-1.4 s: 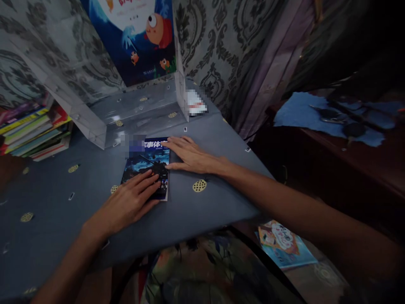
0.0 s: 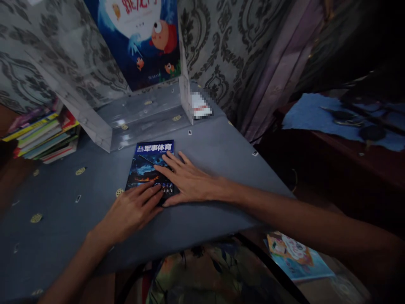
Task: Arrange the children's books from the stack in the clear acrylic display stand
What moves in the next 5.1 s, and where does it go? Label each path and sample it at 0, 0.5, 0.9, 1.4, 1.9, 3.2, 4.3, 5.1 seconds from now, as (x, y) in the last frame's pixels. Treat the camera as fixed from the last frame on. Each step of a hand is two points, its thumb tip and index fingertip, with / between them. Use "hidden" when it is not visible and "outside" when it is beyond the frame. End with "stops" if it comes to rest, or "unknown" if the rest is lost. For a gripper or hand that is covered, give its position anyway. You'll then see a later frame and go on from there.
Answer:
left hand: (160, 205)/(164, 193) (150, 172)/(150, 162) (148, 154)/(148, 147) (165, 151)/(171, 144) (166, 152)/(174, 145) (134, 148)/(145, 143) (140, 152)/(144, 150) (140, 151)/(144, 151)
right hand: (162, 206)/(154, 166) (165, 182)/(163, 153) (166, 180)/(164, 151) (166, 180)/(164, 142) (167, 178)/(166, 137) (134, 172)/(131, 169) (157, 201)/(148, 181) (155, 200)/(155, 174)

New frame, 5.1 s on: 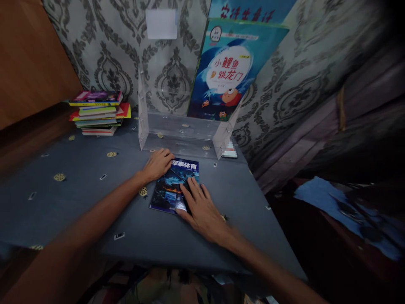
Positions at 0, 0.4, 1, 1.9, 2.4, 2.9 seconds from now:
dark blue book with tank cover: (176, 184) (174, 184) (177, 185) (191, 155) (185, 163) (177, 160)
left hand: (171, 160)/(173, 161) (167, 160)/(169, 157) (174, 157)/(171, 155) (185, 141)/(177, 135) (182, 171)/(176, 161) (179, 169)/(174, 159)
right hand: (175, 209)/(178, 185) (182, 173)/(190, 161) (187, 169)/(193, 157) (216, 149)/(211, 152) (215, 167)/(208, 168) (202, 176)/(205, 162)

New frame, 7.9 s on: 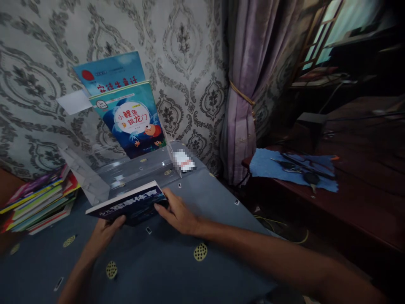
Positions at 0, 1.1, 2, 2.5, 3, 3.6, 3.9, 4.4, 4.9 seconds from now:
dark blue book with tank cover: (132, 208) (128, 139) (141, 149) (143, 149) (148, 145) stops
left hand: (126, 212)/(118, 220) (97, 151)/(119, 145) (130, 154)/(128, 147) (128, 157)/(129, 157) (132, 153)/(132, 154) (132, 153)/(133, 154) (132, 153)/(132, 154) (129, 152)/(130, 153) (127, 151)/(131, 153)
right hand: (155, 205)/(156, 199) (146, 122)/(142, 122) (151, 131)/(154, 140) (159, 134)/(159, 138) (162, 133)/(160, 130) (162, 134)/(160, 131) (163, 134)/(160, 131) (165, 133)/(162, 130) (164, 132)/(162, 137)

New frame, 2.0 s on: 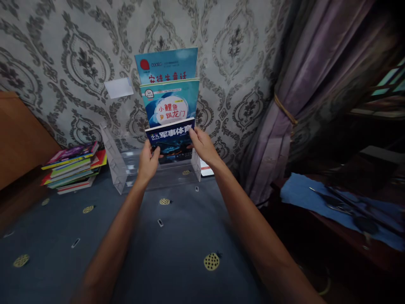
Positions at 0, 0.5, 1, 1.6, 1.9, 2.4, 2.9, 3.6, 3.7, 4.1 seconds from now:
left hand: (160, 145)/(159, 139) (156, 148)/(156, 148) (160, 145)/(160, 146) (160, 145)/(160, 146) (160, 145)/(160, 146) (158, 143)/(158, 144) (157, 142)/(158, 144) (159, 143)/(160, 152) (161, 143)/(161, 151) (155, 137)/(154, 137)
right hand: (187, 127)/(186, 137) (192, 132)/(190, 136) (195, 132)/(191, 128) (195, 133)/(192, 130) (195, 133)/(192, 129) (198, 132)/(194, 129) (198, 132)/(193, 136) (199, 132)/(194, 135) (200, 132)/(194, 135) (204, 127)/(199, 128)

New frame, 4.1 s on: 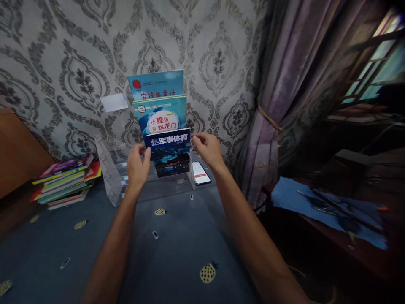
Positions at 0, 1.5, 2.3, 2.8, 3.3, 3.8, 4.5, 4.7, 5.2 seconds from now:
pink and purple book: (65, 166) hidden (62, 167) (62, 168) (59, 174) (62, 187) (77, 223) (75, 228) (79, 227)
left hand: (148, 148)/(147, 148) (1, 162)/(38, 149) (92, 166)/(84, 165) (76, 179)/(76, 174) (71, 191)/(70, 175) (69, 202)/(77, 186) (79, 256)/(90, 232) (85, 221)/(89, 213) (85, 210)/(84, 205)
right hand: (193, 137)/(189, 138) (115, 256)/(121, 259) (119, 253)/(126, 257) (119, 254)/(125, 258) (118, 253)/(124, 257) (118, 253)/(123, 259) (117, 254)/(122, 260) (117, 253)/(122, 259) (115, 259)/(121, 260)

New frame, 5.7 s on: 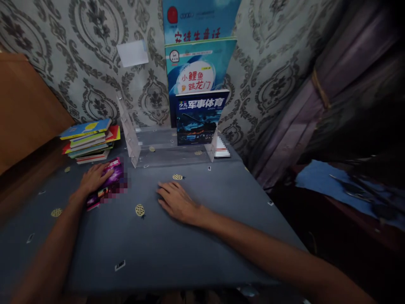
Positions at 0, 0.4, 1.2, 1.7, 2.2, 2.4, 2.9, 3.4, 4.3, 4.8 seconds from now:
pink and purple book: (105, 183) (110, 198) (177, 203) (185, 198) (186, 198) (182, 197) (184, 196) (168, 193) stops
left hand: (111, 170)/(109, 164) (117, 182)/(115, 173) (171, 181)/(171, 173) (166, 175)/(170, 168) (170, 178)/(175, 172) (171, 175)/(176, 172) (207, 193)/(195, 180) (188, 197)/(186, 193) (186, 195)/(183, 195) (190, 197)/(184, 193)
right hand: (158, 201)/(157, 196) (173, 199)/(170, 194) (189, 176)/(183, 171) (199, 173)/(192, 168) (200, 174)/(193, 169) (203, 170)/(196, 166) (204, 168)/(197, 164) (201, 169)/(195, 170) (207, 166)/(200, 165) (199, 173)/(193, 174)

